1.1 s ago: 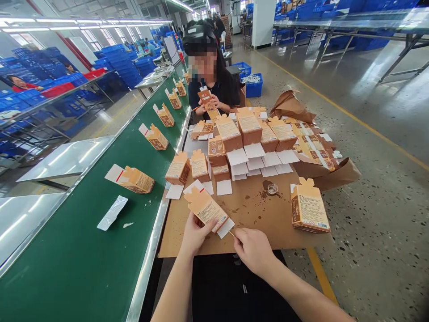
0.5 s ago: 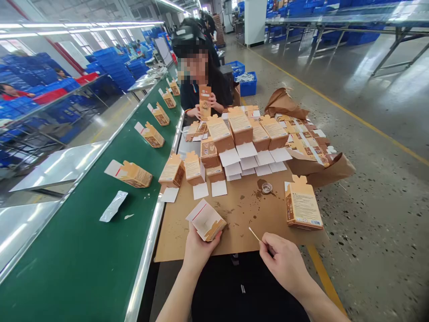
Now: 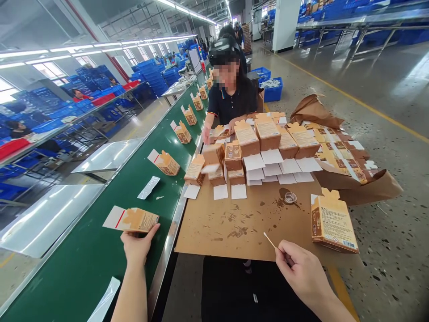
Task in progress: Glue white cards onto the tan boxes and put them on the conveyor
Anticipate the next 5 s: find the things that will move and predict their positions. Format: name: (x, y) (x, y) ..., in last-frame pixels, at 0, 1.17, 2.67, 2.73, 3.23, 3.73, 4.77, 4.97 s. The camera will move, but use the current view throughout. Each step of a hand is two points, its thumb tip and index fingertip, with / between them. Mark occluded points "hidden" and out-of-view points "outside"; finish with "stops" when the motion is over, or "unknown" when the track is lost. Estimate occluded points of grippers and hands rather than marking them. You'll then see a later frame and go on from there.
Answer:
glue swab: (271, 241) hidden (269, 243) (267, 242) (293, 244) (302, 222) (238, 249) (245, 244)
tan box with white flaps: (137, 220) (188, 128) stops
tan box with white flaps: (195, 169) (186, 210) hidden (149, 214) (185, 142) stops
tan box with white flaps: (212, 156) (212, 156) (212, 156) (212, 156) (212, 156) (202, 164) (217, 212) (218, 218)
left hand: (155, 225)/(130, 228) (193, 216)/(189, 207) unknown

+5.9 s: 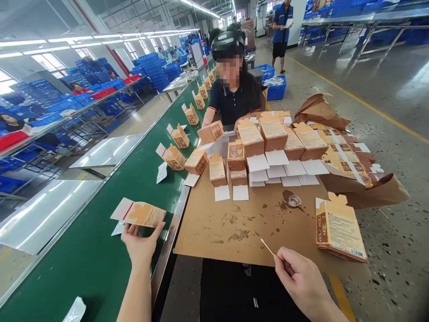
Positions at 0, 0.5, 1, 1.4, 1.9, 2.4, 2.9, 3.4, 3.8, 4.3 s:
glue swab: (268, 248) (287, 250) (299, 203) (256, 244) (259, 238) (266, 254) (272, 249) (279, 254) (263, 250) (252, 247)
tan box with white flaps: (195, 203) (173, 167) stops
tan box with white flaps: (196, 162) (196, 162) (183, 198) (216, 215) (223, 221) (167, 223) (153, 208) stops
tan box with white flaps: (211, 132) (211, 132) (211, 132) (211, 132) (211, 132) (211, 132) (211, 132) (212, 158) (216, 211) (225, 218)
right hand: (274, 255)/(291, 274) (292, 260)/(307, 285) (311, 207)/(317, 216) (269, 248)/(274, 263) (267, 245)/(271, 261) (272, 263)/(281, 280) (278, 259)/(292, 278) (285, 263)/(297, 284) (272, 259)/(280, 275) (262, 254)/(262, 267)

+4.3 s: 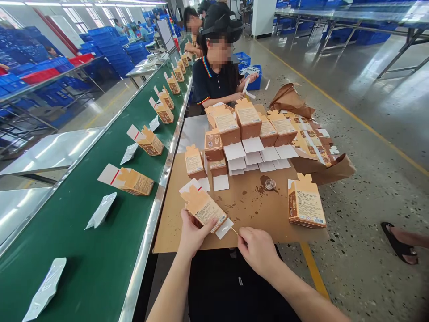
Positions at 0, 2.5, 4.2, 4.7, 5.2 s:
glue swab: (235, 232) (272, 185) (240, 229) (256, 228) (260, 228)
tan box with white flaps: (205, 208) (159, 119) stops
tan box with white flaps: (195, 162) (199, 208) (111, 220) (143, 156) (143, 156)
tan box with white flaps: (214, 145) (214, 145) (214, 145) (214, 145) (205, 145)
left hand: (215, 217)/(195, 208) (212, 211)/(204, 204) (143, 215)/(107, 221) (161, 178)/(160, 180) (207, 153)/(198, 145)
right hand: (243, 236)/(244, 248) (279, 184)/(285, 193) (246, 235)/(256, 251) (262, 235)/(270, 253) (267, 235)/(273, 253)

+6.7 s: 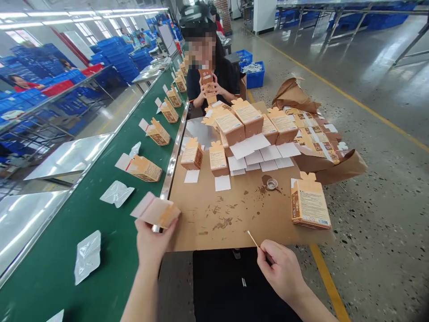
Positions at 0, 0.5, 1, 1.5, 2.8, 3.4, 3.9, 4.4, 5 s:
glue swab: (253, 240) (247, 234) (255, 237) (248, 234) (253, 239) (256, 237) (281, 194) (257, 211) (231, 229)
tan box with white flaps: (160, 212) (136, 161) stops
tan box with white flaps: (192, 154) (192, 154) (194, 153) (202, 201) (131, 222) (140, 144) stops
tan box with white flaps: hidden hidden hidden (190, 159) (190, 159) (190, 159) (193, 162) (192, 202) (205, 205)
left hand: (167, 221)/(140, 224) (145, 226)/(109, 234) (200, 156)/(191, 152) (201, 203)/(199, 196) (159, 223)/(128, 230) (142, 231)/(107, 243) (194, 158)/(188, 161) (196, 208)/(194, 200) (214, 212)/(203, 202)
right hand: (262, 246)/(269, 266) (254, 240)/(262, 258) (264, 243)/(270, 262) (257, 240)/(262, 257) (262, 247)/(271, 265) (260, 247)/(270, 260) (289, 202)/(295, 214) unknown

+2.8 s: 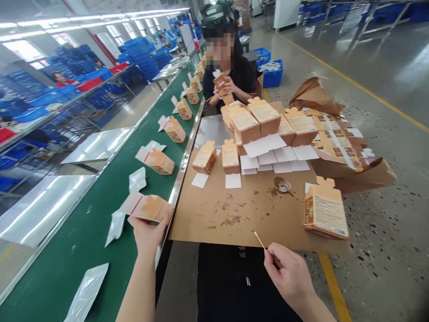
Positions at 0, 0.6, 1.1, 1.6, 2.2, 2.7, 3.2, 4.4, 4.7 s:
glue swab: (260, 241) (263, 238) (294, 198) (266, 213) (239, 228) (266, 232) (251, 234) (251, 230) (235, 231)
tan box with white flaps: (149, 208) (167, 113) stops
tan box with white flaps: (204, 157) (204, 157) (206, 158) (203, 196) (215, 201) (224, 211) (130, 222) (145, 169) (145, 169)
tan box with white flaps: hidden hidden (202, 151) (202, 151) (202, 151) (202, 151) (202, 151) (204, 194) (212, 196)
left hand: (170, 214)/(143, 217) (155, 219)/(125, 226) (206, 155)/(200, 157) (206, 203)/(204, 195) (223, 209)/(212, 198) (230, 222)/(212, 210) (151, 221)/(126, 224) (204, 200)/(200, 195) (217, 203)/(210, 199)
right hand: (269, 249)/(278, 269) (267, 249)/(277, 264) (302, 207)/(308, 221) unknown

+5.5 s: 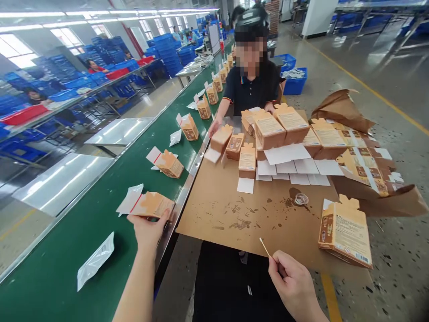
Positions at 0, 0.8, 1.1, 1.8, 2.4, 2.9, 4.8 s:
glue swab: (265, 248) (304, 210) (303, 200) (249, 231) (270, 239) (263, 245) (277, 255)
tan box with white flaps: (153, 206) (154, 188) stops
tan box with white flaps: (221, 138) (221, 138) (201, 163) (228, 199) (233, 212) (151, 198) (170, 164)
left hand: (170, 209)/(143, 211) (213, 146)/(209, 147) (201, 174)/(193, 170) (235, 212)/(223, 198) (237, 225)/(222, 213) (169, 201)/(144, 200) (184, 171)/(164, 165)
right hand: (269, 256)/(280, 277) (312, 217)/(322, 234) (315, 202)/(321, 212) (261, 237)/(264, 249) (276, 247)/(283, 266) (268, 253)/(277, 272) (281, 265)/(292, 289)

